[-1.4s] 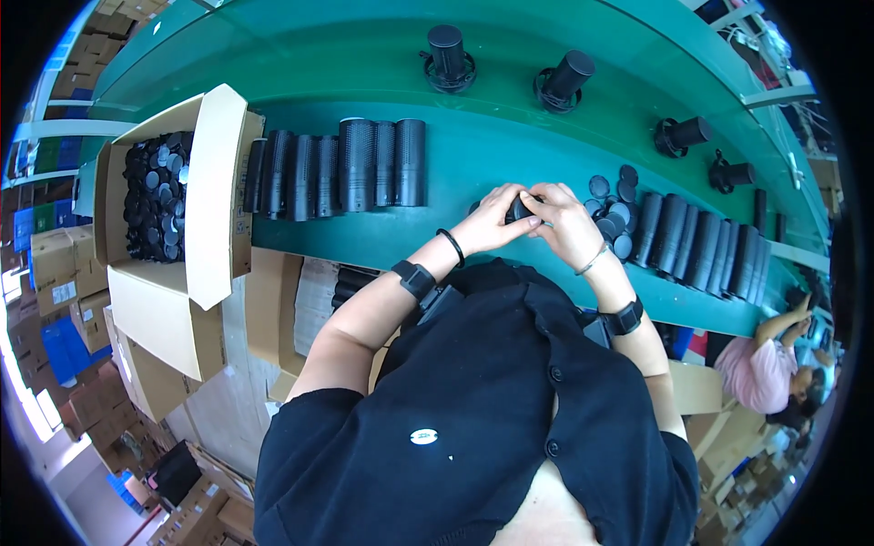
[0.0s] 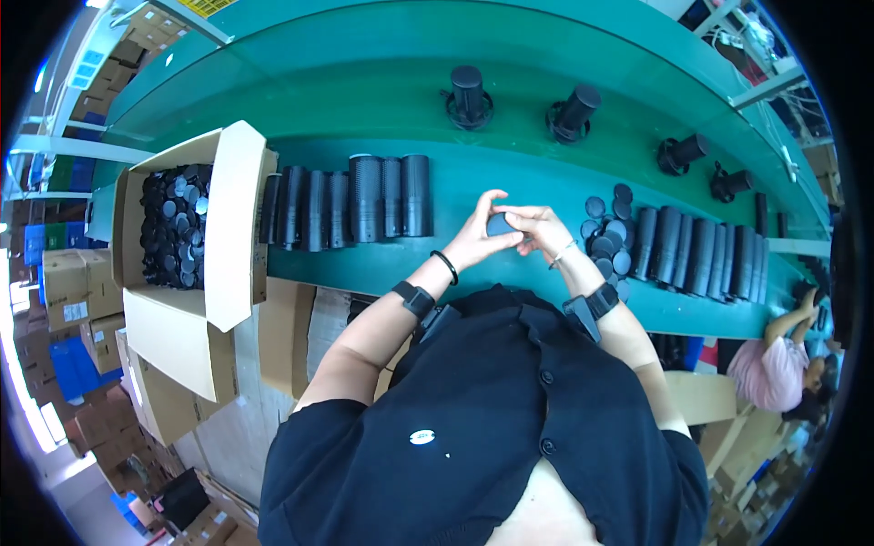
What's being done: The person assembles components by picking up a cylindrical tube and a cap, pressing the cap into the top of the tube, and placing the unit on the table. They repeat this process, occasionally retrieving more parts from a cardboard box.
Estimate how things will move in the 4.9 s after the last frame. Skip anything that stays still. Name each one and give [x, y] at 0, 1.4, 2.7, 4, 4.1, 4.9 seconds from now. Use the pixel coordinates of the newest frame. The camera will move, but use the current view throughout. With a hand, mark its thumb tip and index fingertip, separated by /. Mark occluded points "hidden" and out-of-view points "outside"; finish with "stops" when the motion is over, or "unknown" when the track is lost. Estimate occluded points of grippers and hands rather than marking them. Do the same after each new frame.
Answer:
black cylindrical tube: [500, 228] [458, 98] stops
black cylindrical tube: [415, 195] [421, 205] [480, 221] [513, 246] stops
left hand: [521, 240]/[506, 195] [429, 174]/[420, 160] [497, 226]/[481, 187] [525, 267]/[534, 225] stops
right hand: [507, 215]/[498, 210] [559, 245]/[552, 237] [541, 221]/[528, 188] [552, 207]/[557, 203] [553, 205]/[558, 203] [553, 239]/[538, 196]

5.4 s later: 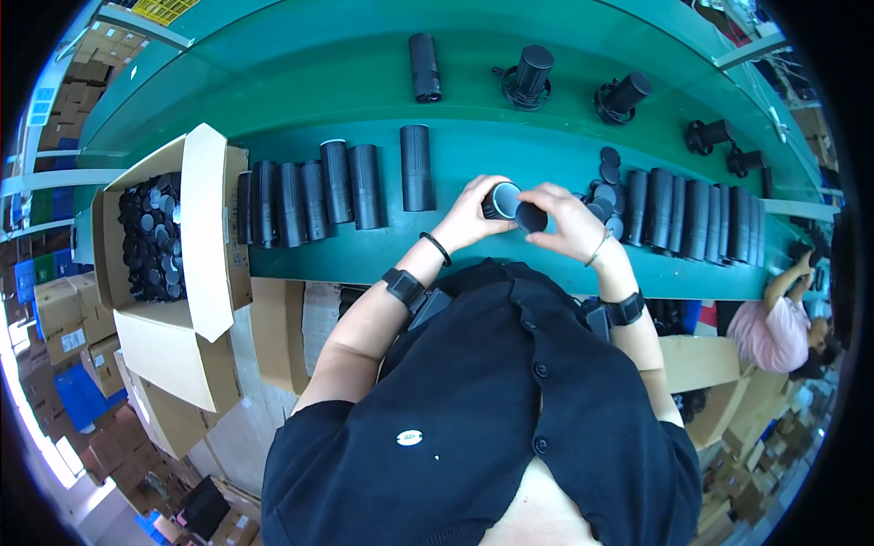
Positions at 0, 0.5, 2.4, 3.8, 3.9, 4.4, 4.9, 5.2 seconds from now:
black cylindrical tube: [497, 203] [497, 216] [482, 202] [437, 80] [418, 70] [417, 55] [446, 64] [446, 64]
black cylindrical tube: [417, 168] [417, 168] [417, 168] [417, 168] [417, 168] [417, 168] [452, 177] [486, 188]
round black cap: [531, 216] [532, 243] [503, 209] hidden hidden hidden hidden hidden
left hand: [513, 227]/[510, 181] [515, 233]/[514, 189] [512, 225]/[503, 181] [434, 102]/[411, 86] [419, 85]/[390, 73] [411, 84]/[376, 59] [466, 183]/[446, 137] [496, 209]/[481, 164]
right hand: [536, 239]/[518, 194] [539, 262]/[513, 219] [507, 206]/[496, 193] [552, 198]/[532, 192] [551, 206]/[537, 200] [603, 159]/[613, 147] [544, 201]/[541, 168] [512, 208]/[504, 177]

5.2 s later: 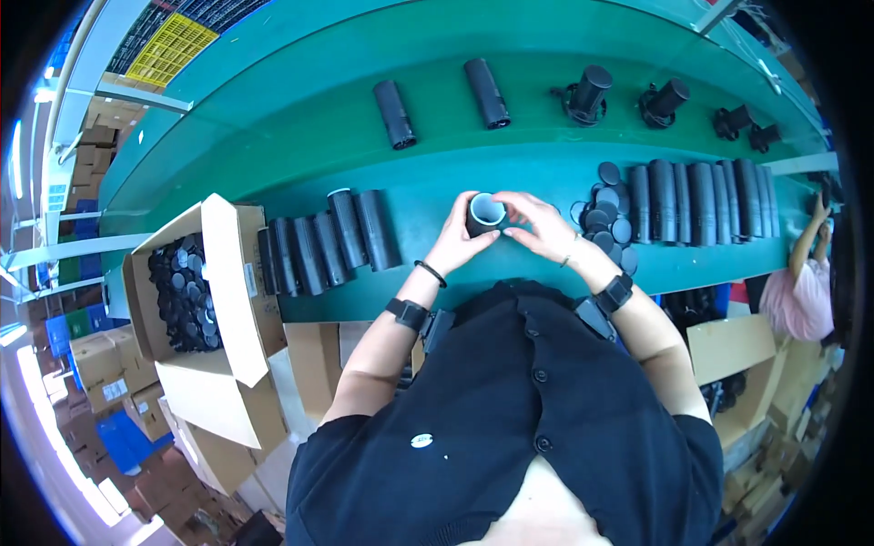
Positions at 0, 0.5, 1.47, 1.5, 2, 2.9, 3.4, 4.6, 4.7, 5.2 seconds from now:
black cylindrical tube: [483, 217] [471, 224] [458, 217] [458, 217] [461, 217] [444, 211] [476, 234] [500, 227] stops
round black cap: hidden hidden hidden hidden hidden [548, 214] [545, 222] [549, 212] [549, 213] [506, 228]
left hand: [497, 235]/[476, 194] [485, 245]/[475, 233] [466, 238]/[463, 227] [466, 238]/[463, 228] [465, 239]/[464, 229] [457, 213]/[430, 182] [494, 242]/[482, 205] [511, 252]/[503, 210] stops
right hand: [510, 233]/[497, 205] [500, 230]/[482, 214] [478, 230]/[472, 222] [479, 230]/[473, 222] [480, 233]/[475, 224] [554, 224]/[558, 203] [553, 209]/[554, 208] [577, 208]/[537, 185] [577, 209]/[536, 186] [519, 247]/[501, 211]

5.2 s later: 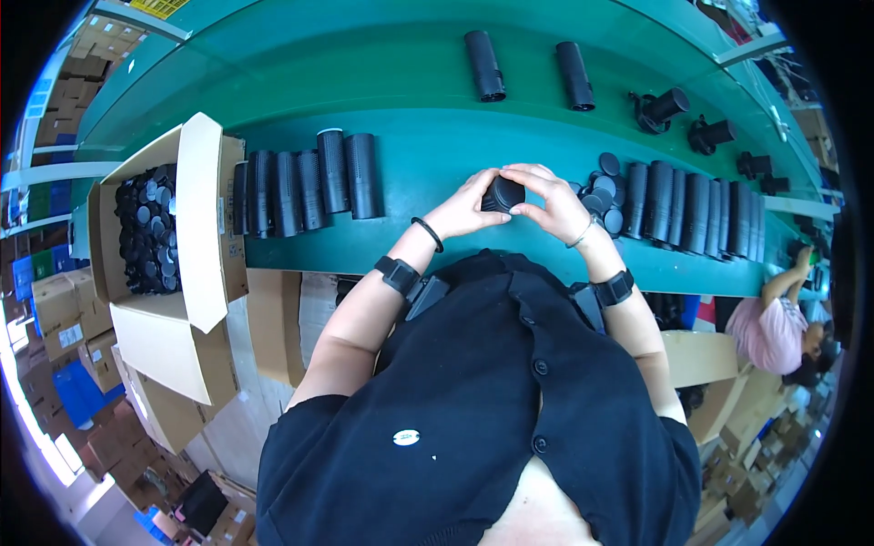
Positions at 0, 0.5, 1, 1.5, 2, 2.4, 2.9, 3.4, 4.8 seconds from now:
black cylindrical tube: [496, 198] [493, 199] [498, 202] [504, 187] [456, 73] [427, 45] [505, 55] stops
black cylindrical tube: [363, 176] [363, 176] [363, 176] [363, 176] [363, 176] [363, 176] [363, 176] [391, 179] [524, 200]
round black cap: [509, 191] [510, 190] [495, 203] [478, 192] hidden hidden hidden hidden hidden
left hand: [508, 221]/[506, 174] [515, 208]/[507, 175] [504, 213]/[499, 171] [494, 209]/[485, 162] [444, 97]/[419, 77] [404, 64]/[373, 47] [380, 153]/[366, 133] [395, 158]/[386, 146] [509, 220]/[520, 175]
right hand: [519, 213]/[507, 172] [520, 212]/[504, 177] [503, 197]/[492, 182] [485, 184]/[472, 176] [535, 197]/[526, 193] [569, 238]/[570, 229] [580, 238]/[598, 217] [575, 205]/[584, 191] [545, 183]/[551, 160]

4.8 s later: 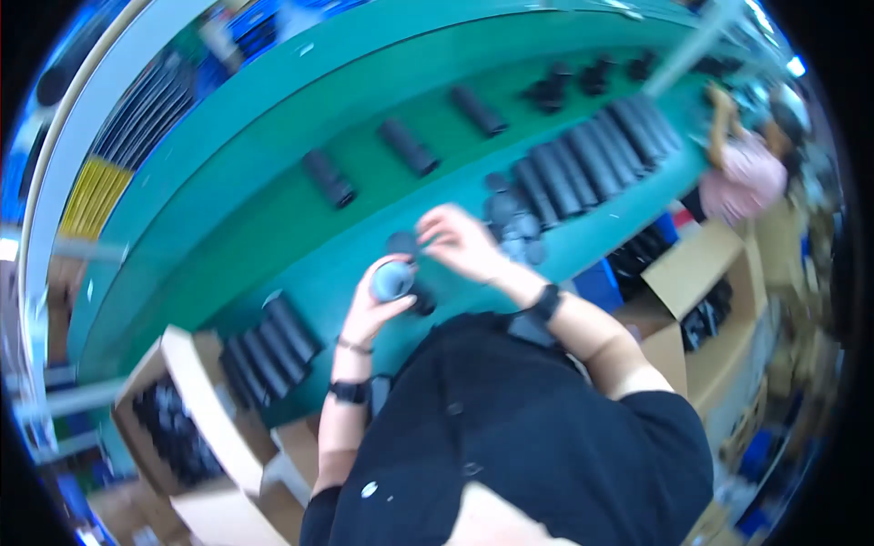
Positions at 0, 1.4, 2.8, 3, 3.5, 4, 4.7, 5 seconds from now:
black cylindrical tube: [402, 285] [395, 278] [379, 293] [379, 295] [374, 295] stops
round black cap: [404, 244] [393, 272] [404, 269] [406, 270] [404, 269] stops
left hand: [416, 300]/[406, 259] [413, 289]/[394, 257] [427, 286]/[399, 255] [429, 290]/[401, 253] [416, 277]/[400, 256] stops
right hand: [428, 252]/[422, 231] [442, 297]/[404, 261] [421, 280]/[396, 257] [423, 281]/[398, 259] [420, 280]/[394, 262] [414, 286]/[388, 267] stops

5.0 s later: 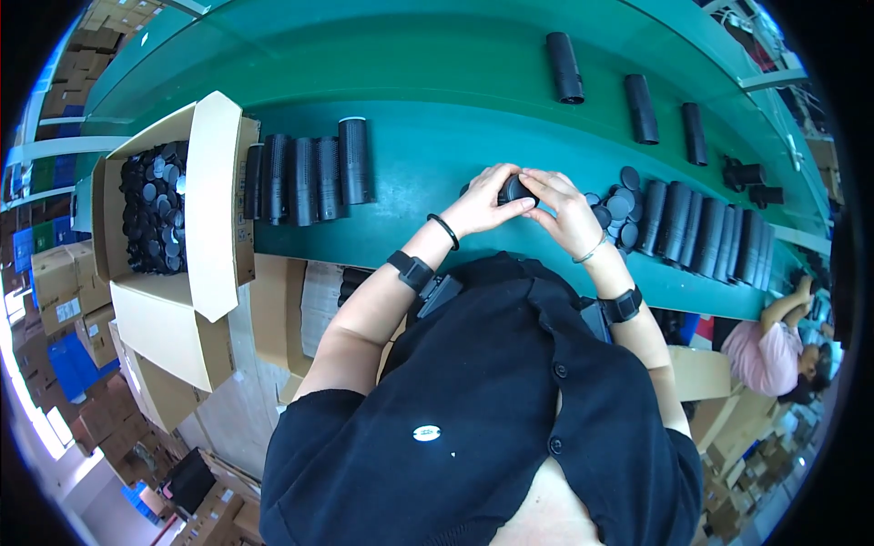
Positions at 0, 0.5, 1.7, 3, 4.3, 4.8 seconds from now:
black cylindrical tube: [503, 194] [499, 195] [490, 190] [502, 214] [493, 179] [506, 138]
round black cap: [522, 188] [515, 189] [493, 186] [503, 208] hidden hidden
left hand: [530, 204]/[522, 170] [526, 204]/[520, 172] [510, 206]/[504, 162] [516, 232]/[515, 180] [483, 155]/[488, 131] [511, 141]/[510, 131]
right hand: [529, 215]/[525, 179] [527, 215]/[518, 180] [500, 184]/[489, 171] [510, 208]/[499, 199] [488, 217]/[499, 160] [502, 193]/[526, 141]

